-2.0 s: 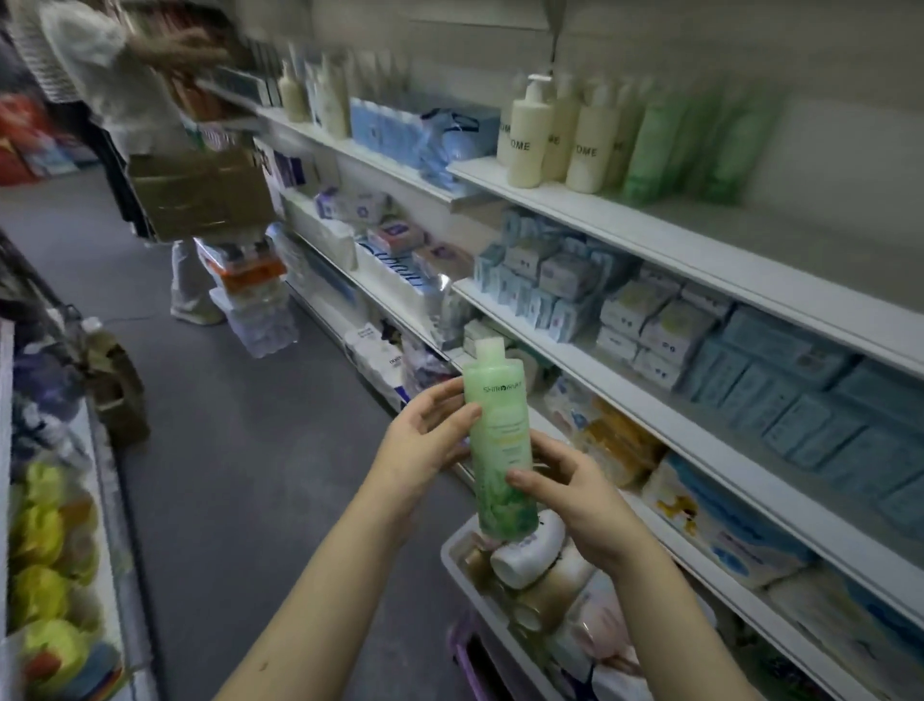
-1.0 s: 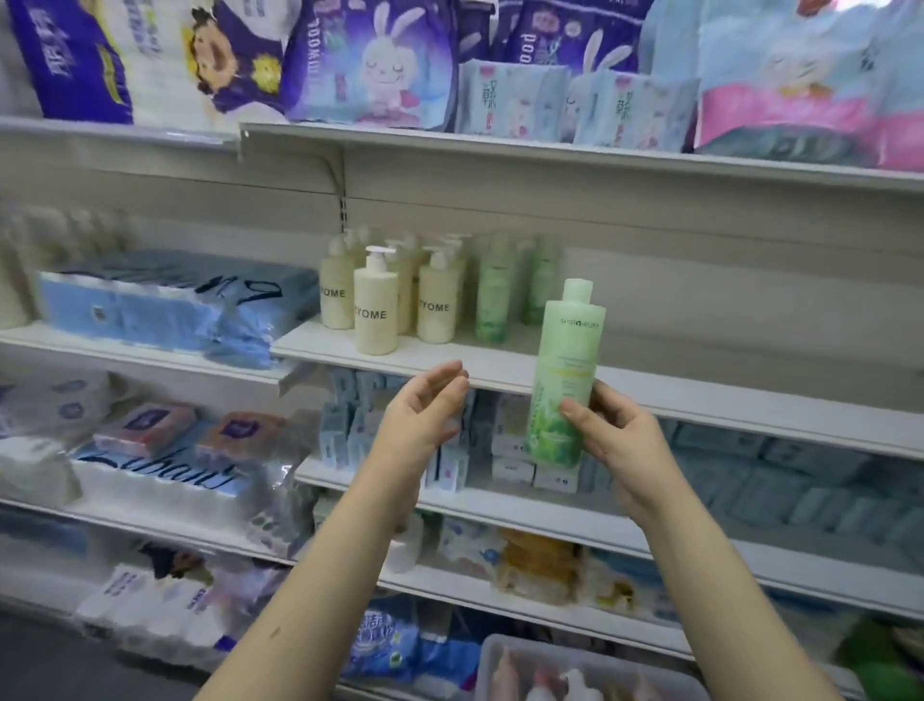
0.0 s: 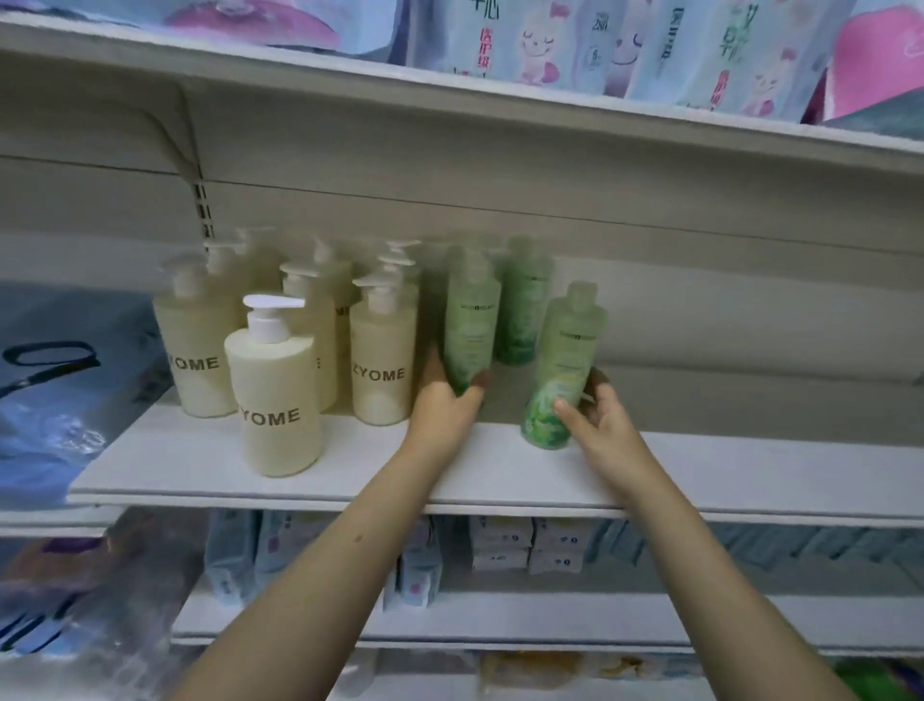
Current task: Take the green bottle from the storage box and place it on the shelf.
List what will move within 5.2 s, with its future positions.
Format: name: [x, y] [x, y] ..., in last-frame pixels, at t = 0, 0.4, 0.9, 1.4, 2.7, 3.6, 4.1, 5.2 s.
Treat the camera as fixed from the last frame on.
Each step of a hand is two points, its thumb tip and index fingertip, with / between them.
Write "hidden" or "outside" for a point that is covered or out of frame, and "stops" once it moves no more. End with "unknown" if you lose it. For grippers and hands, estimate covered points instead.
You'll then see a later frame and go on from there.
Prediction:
green bottle: [563, 367] [558, 358] [549, 343] stops
left hand: [486, 376]/[447, 343] [469, 369]/[442, 341] [468, 371]/[444, 343] [467, 370]/[445, 345] outside unknown
right hand: [552, 403]/[563, 368] [547, 396]/[550, 367] [542, 382]/[550, 349] [540, 379]/[552, 341] outside unknown

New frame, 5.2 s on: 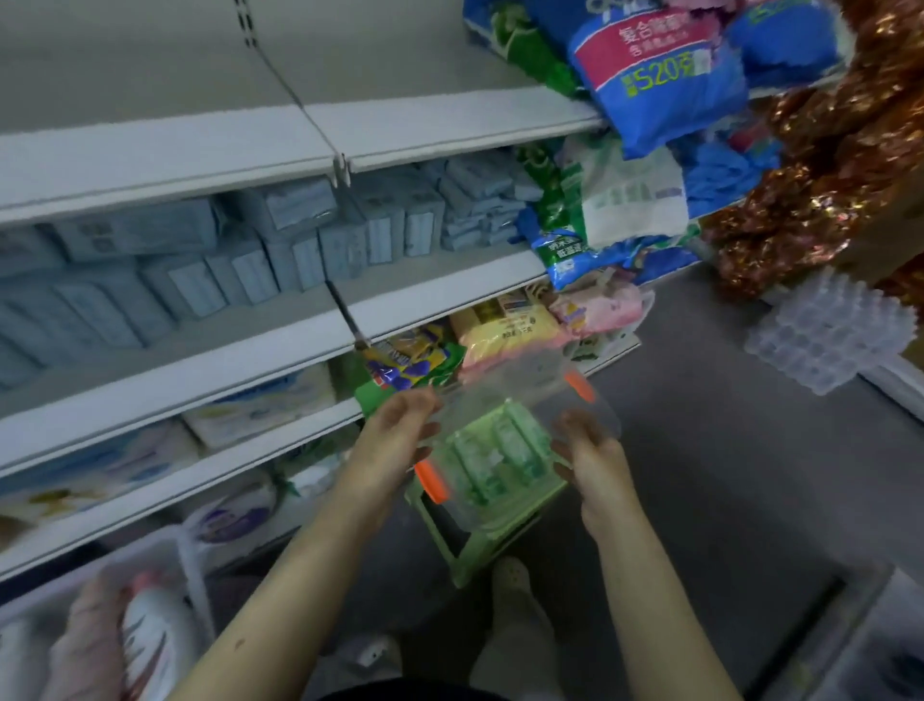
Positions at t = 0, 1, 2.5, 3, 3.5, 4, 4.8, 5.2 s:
green bottle: [517, 449] [517, 449] [509, 443] [456, 472] outside outside hidden hidden
left hand: [430, 389]/[441, 391] [439, 449]/[436, 486] [428, 465]/[433, 487] [415, 506]/[425, 504] outside outside unknown
right hand: [561, 416]/[556, 413] [520, 444]/[528, 444] [504, 443]/[505, 445] [466, 485]/[447, 462] outside outside unknown

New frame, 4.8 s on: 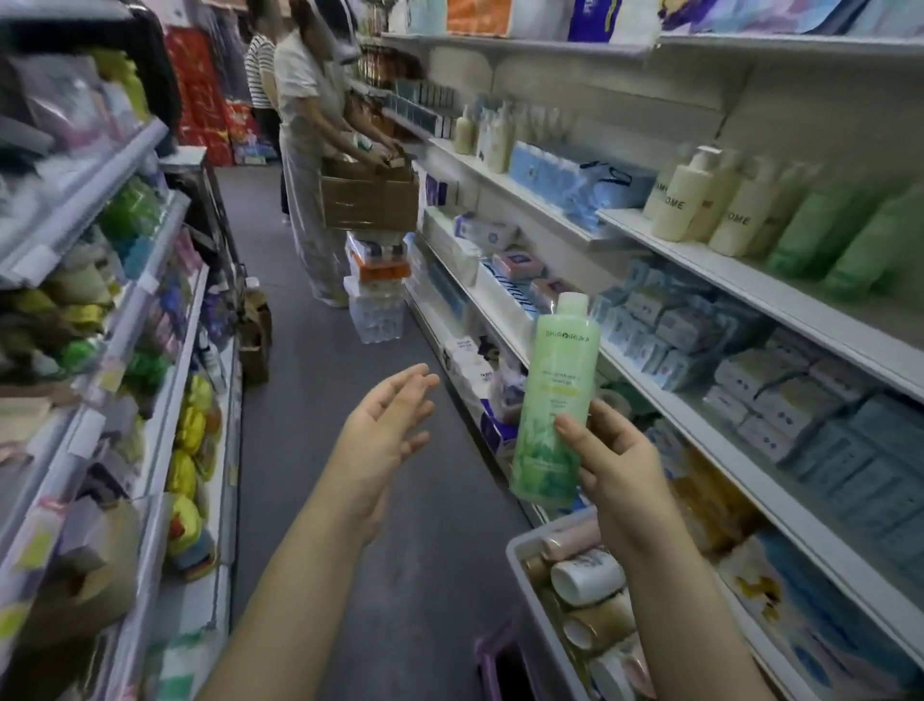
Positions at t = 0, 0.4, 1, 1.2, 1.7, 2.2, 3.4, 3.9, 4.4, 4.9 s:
green bottle: [556, 400] [604, 327] [725, 276] [771, 257] [829, 234] [826, 241] [818, 237] [806, 219] [782, 197] hidden
left hand: [419, 378]/[432, 364] [495, 289]/[513, 283] [661, 238]/[674, 248] [713, 229]/[725, 238] [782, 220]/[796, 235] [793, 270]/[811, 266] [788, 273]/[799, 266] [779, 258]/[785, 254] [797, 284]/[809, 289] [845, 498]/[884, 519]
right hand: [557, 424]/[559, 396] [600, 348]/[612, 325] [721, 293]/[731, 285] [765, 276]/[781, 267] [819, 260]/[850, 246] [802, 291]/[831, 275] [795, 293]/[822, 277] [838, 292]/[856, 283] [817, 279]/[894, 323] outside

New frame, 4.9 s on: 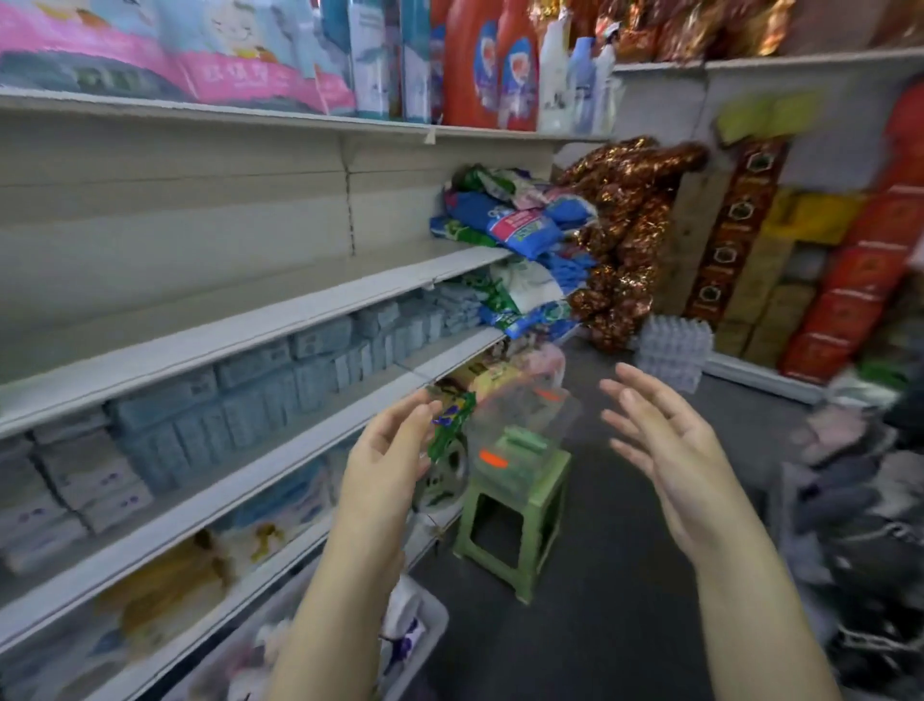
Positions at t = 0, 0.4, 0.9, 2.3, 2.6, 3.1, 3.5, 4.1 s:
green bottle: hidden hidden hidden [507, 459] [507, 459] [505, 464] [511, 437] [543, 371]
left hand: [424, 405]/[437, 393] [518, 394]/[528, 388] [486, 387]/[491, 389] [484, 443]/[487, 455] [483, 435]/[487, 454] [484, 448]/[490, 456] [484, 440]/[493, 449] [536, 371]/[536, 379]
right hand: [621, 390]/[612, 370] [678, 409]/[675, 390] [576, 378]/[572, 370] [509, 440]/[515, 448] [509, 452]/[514, 460] [507, 468]/[512, 473] [505, 434]/[516, 455] [547, 368]/[542, 374]

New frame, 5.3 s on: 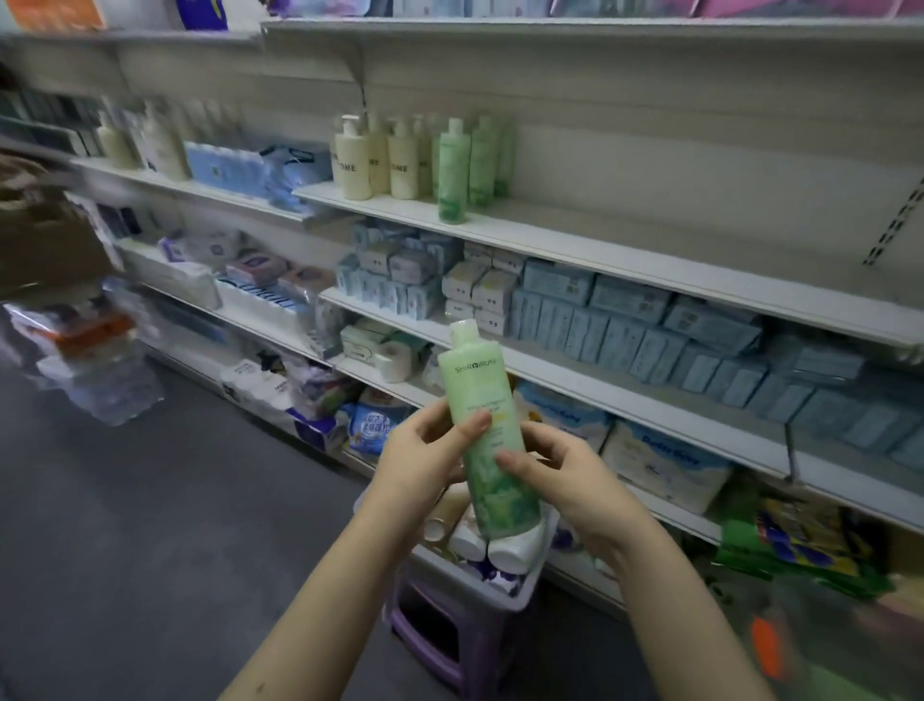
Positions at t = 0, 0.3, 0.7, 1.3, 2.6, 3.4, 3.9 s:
green bottle: [489, 432] [476, 309] [499, 219] [492, 168] [517, 161] [530, 158] [526, 155]
left hand: [483, 420]/[491, 405] [467, 304]/[470, 288] [452, 220]/[451, 206] [448, 190]/[436, 173] [447, 205]/[457, 197] [447, 202]/[459, 201] [448, 203]/[458, 191]
right hand: [498, 453]/[487, 425] [487, 328]/[478, 313] [500, 239]/[495, 231] [492, 188]/[501, 179] [515, 186]/[526, 177] [528, 182]/[541, 174] [523, 193]/[545, 186]

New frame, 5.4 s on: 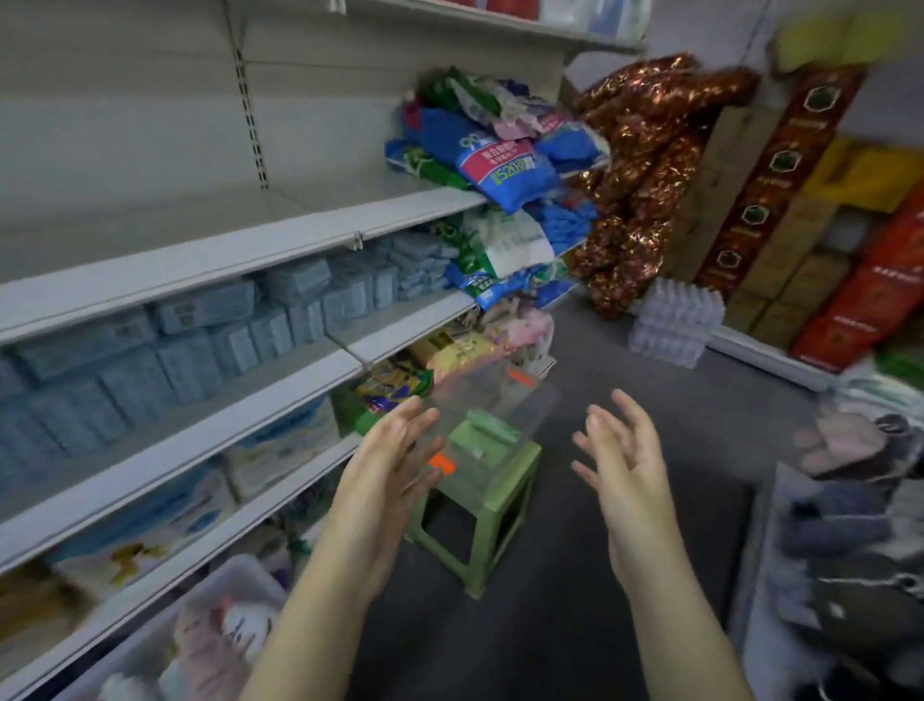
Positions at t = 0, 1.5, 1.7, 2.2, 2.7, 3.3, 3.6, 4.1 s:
green bottle: hidden [462, 458] [462, 458] [462, 458] [462, 456] [472, 438] [475, 394] [427, 378]
left hand: [405, 422]/[424, 395] [446, 406]/[432, 436] [437, 423]/[426, 458] [435, 444]/[431, 457] [436, 443]/[430, 451] [436, 440]/[427, 457] [431, 405]/[424, 421] [409, 355]/[377, 361]
right hand: [592, 416]/[610, 385] [493, 406]/[492, 408] [483, 428]/[481, 434] [462, 455]/[469, 454] [463, 459]/[467, 457] [474, 434]/[471, 443] [485, 386]/[474, 393] [440, 357]/[426, 367]

